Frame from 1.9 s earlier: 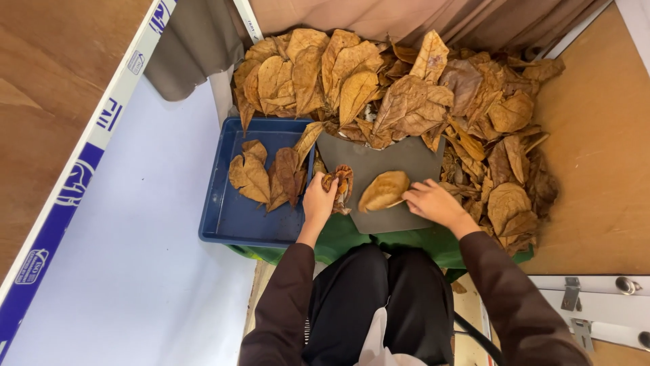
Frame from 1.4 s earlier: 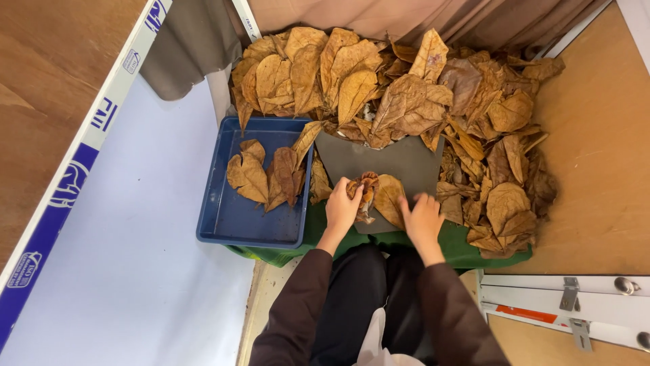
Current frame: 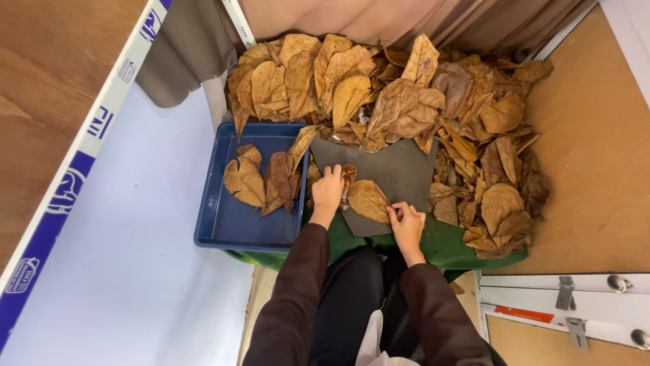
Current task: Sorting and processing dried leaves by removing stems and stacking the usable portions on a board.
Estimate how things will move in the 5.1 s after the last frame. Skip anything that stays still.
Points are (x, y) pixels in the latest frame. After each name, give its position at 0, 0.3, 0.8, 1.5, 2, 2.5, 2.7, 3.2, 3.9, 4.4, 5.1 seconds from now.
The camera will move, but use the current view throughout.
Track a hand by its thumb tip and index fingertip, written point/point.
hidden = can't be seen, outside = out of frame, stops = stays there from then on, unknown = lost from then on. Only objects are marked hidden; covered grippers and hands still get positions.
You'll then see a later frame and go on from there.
crumpled brown-stained wiping cloth: (346, 181) (392, 212) (366, 185) (396, 208) (350, 182) (346, 187) (346, 184) (344, 185) (340, 183) (405, 182) (395, 185)
small oval golden leaf: (369, 200) (368, 195) (373, 204) (363, 200) (400, 192) (275, 169) (267, 168) stops
torn narrow brown leaf: hidden hidden hidden hidden hidden hidden hidden (362, 134) (378, 178) (384, 191) (376, 198)
left hand: (343, 179)/(337, 173) (390, 211)/(382, 202) (362, 182)/(353, 180) (392, 205)/(383, 198) (344, 177)/(336, 177) (338, 188)/(330, 181) (335, 192)/(328, 180) (337, 183)/(330, 184) (334, 181)/(328, 181) (379, 204)/(374, 192) (354, 198)/(350, 201)
right hand: (387, 209)/(393, 210) (396, 210)/(398, 208) (389, 208)/(392, 211) (394, 214)/(398, 218) (423, 207)/(419, 210) (286, 183)/(299, 174) (298, 179)/(298, 173) (365, 131)/(376, 137) (379, 200)/(380, 204) (401, 194)/(418, 175) (390, 195)/(396, 192)

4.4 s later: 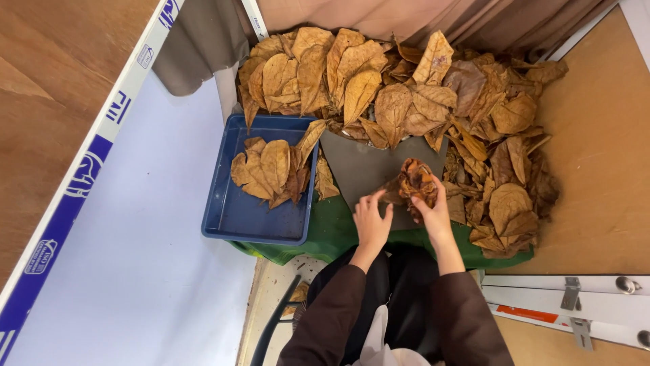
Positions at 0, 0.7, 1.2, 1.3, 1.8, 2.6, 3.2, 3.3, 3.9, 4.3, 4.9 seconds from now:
crumpled brown-stained wiping cloth: (416, 183) (404, 186) (370, 192) (372, 190) (394, 173) (373, 189) (368, 197) (376, 194) (377, 195) (426, 173) (418, 164)
left hand: (388, 205)/(384, 192) (363, 197)/(359, 200) stops
right hand: (412, 196)/(429, 176) (399, 195)/(405, 193) (367, 202)/(372, 196) (370, 199)/(374, 195) (388, 185)/(393, 168) (374, 195)/(371, 187) (367, 205)/(365, 196) (374, 202)/(374, 193) (378, 203)/(376, 193) (422, 178)/(424, 168) (414, 168)/(415, 161)

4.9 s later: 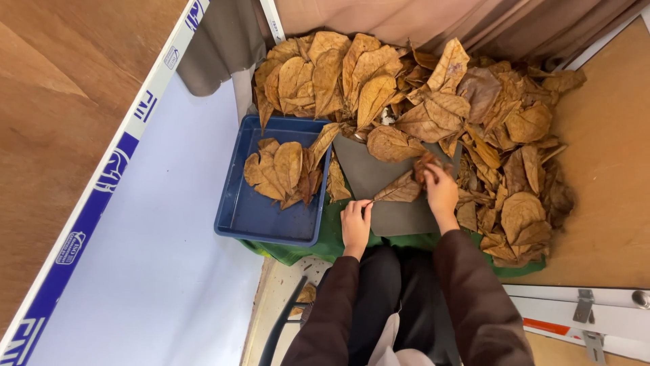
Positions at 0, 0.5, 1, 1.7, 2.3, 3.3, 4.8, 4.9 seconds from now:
crumpled brown-stained wiping cloth: (430, 169) (436, 198) (413, 181) (421, 182) (409, 186) (379, 195) (388, 195) (404, 182)
right hand: (425, 172)/(426, 165) (435, 203)/(441, 195) (410, 188)/(409, 181) (418, 188)/(419, 181) (406, 195)/(406, 186) (380, 202)/(379, 195) (389, 200)/(387, 190) (404, 191)/(405, 181)

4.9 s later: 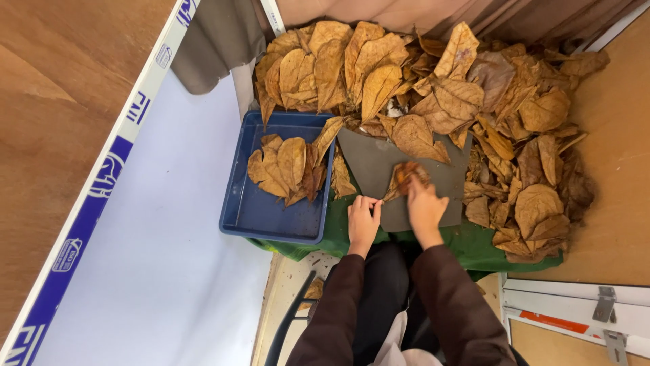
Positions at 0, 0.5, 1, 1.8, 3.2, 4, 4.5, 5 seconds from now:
crumpled brown-stained wiping cloth: (410, 177) (396, 192) (432, 174) (430, 178) (450, 188) (393, 190) (387, 214) (432, 178)
torn narrow brown leaf: (397, 182) (404, 178) (379, 164) (294, 161) stops
rounded brown leaf with tapered base: (416, 136) (416, 136) (416, 136) (416, 136) (399, 186) stops
left hand: (381, 202)/(375, 205) (380, 203)/(375, 206) (357, 196)/(356, 201) (397, 167)/(390, 153) (378, 168)/(393, 166) (371, 217)/(373, 199) (373, 212)/(369, 210) (375, 215)/(372, 213)
right hand: (411, 186)/(412, 176) (397, 199)/(394, 188) (429, 180)/(431, 172) (427, 185)/(429, 177) (448, 193)/(455, 185) (389, 198)/(389, 189) (386, 220)/(382, 213) (433, 179)/(431, 173)

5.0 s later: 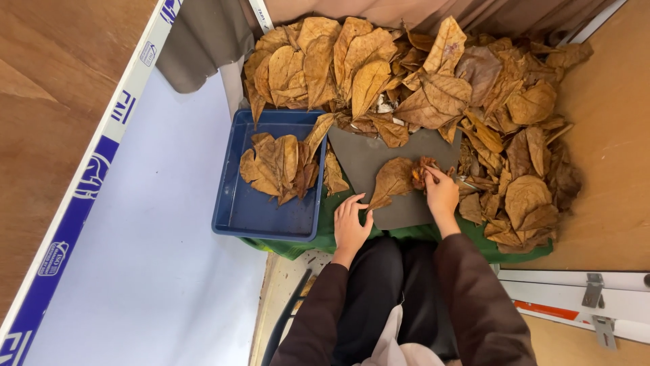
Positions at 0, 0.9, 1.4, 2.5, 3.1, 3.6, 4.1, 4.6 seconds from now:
crumpled brown-stained wiping cloth: (426, 173) (380, 197) (429, 166) (422, 163) (420, 171) (381, 193) (464, 183) (372, 200)
right hand: (426, 173)/(425, 167) (382, 204)/(379, 196) (428, 166)/(426, 161) (416, 166)/(419, 168) (412, 171)/(419, 179) (375, 196)/(381, 194) (469, 181)/(469, 179) (368, 206)/(368, 200)

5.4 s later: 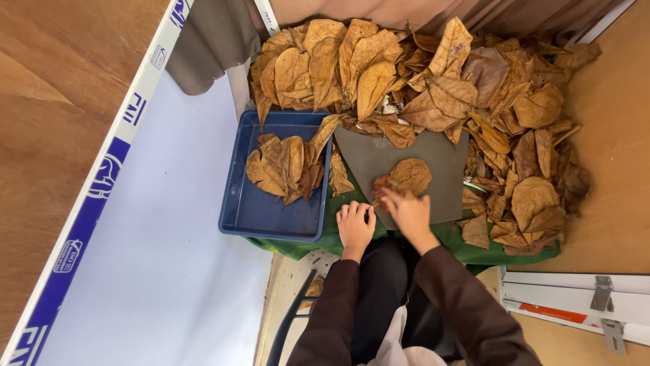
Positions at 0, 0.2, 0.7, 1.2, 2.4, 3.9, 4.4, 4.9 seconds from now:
crumpled brown-stained wiping cloth: (386, 191) (431, 164) (400, 181) (378, 197) (382, 194) (429, 178) stops
rounded brown leaf with tapered base: (408, 178) (404, 181) (409, 175) (409, 179) (409, 178) (378, 175) (291, 158) (288, 161)
left hand: (371, 208)/(368, 212) (373, 208)/(369, 211) (372, 207)/(368, 212) (371, 209)/(367, 213) (373, 207)/(369, 211) (348, 205)/(355, 210) (293, 183)/(275, 180) (367, 126)/(355, 118)
right hand: (380, 198)/(382, 189) (425, 167)/(428, 165) (393, 185)/(398, 185) (375, 203)/(376, 198) (381, 200)/(382, 198) (427, 183)/(427, 175) stops

